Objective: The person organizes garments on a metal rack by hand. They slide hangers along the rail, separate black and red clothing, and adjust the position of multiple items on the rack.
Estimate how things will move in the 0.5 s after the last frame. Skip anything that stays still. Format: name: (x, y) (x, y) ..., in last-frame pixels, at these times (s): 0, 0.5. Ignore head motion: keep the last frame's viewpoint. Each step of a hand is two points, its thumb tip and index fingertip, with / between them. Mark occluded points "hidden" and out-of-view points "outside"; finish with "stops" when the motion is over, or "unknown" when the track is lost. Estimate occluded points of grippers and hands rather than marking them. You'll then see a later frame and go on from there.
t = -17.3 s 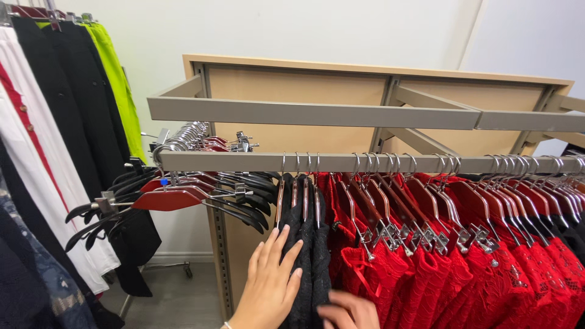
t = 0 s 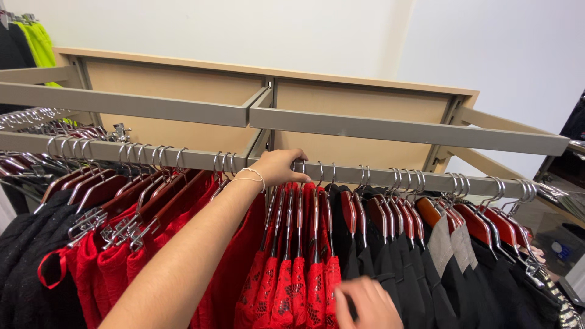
right hand: (329, 281)/(329, 277) (297, 219)/(307, 220)

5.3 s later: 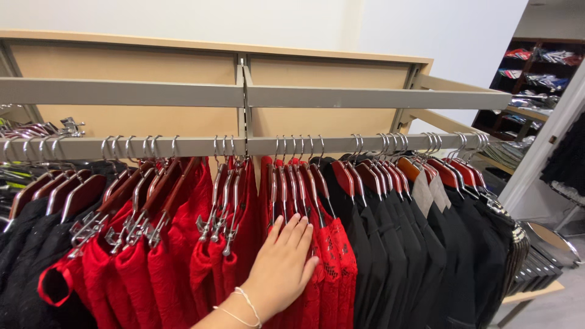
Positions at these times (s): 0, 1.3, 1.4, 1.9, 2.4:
bunch of red lace tops on hangers: (311, 256) (295, 274) (297, 275) (295, 274) (293, 272)
left hand: (320, 257)/(313, 224) (301, 266)/(300, 233) (301, 266)/(300, 233) (298, 258)/(302, 232) (301, 248)/(306, 223)

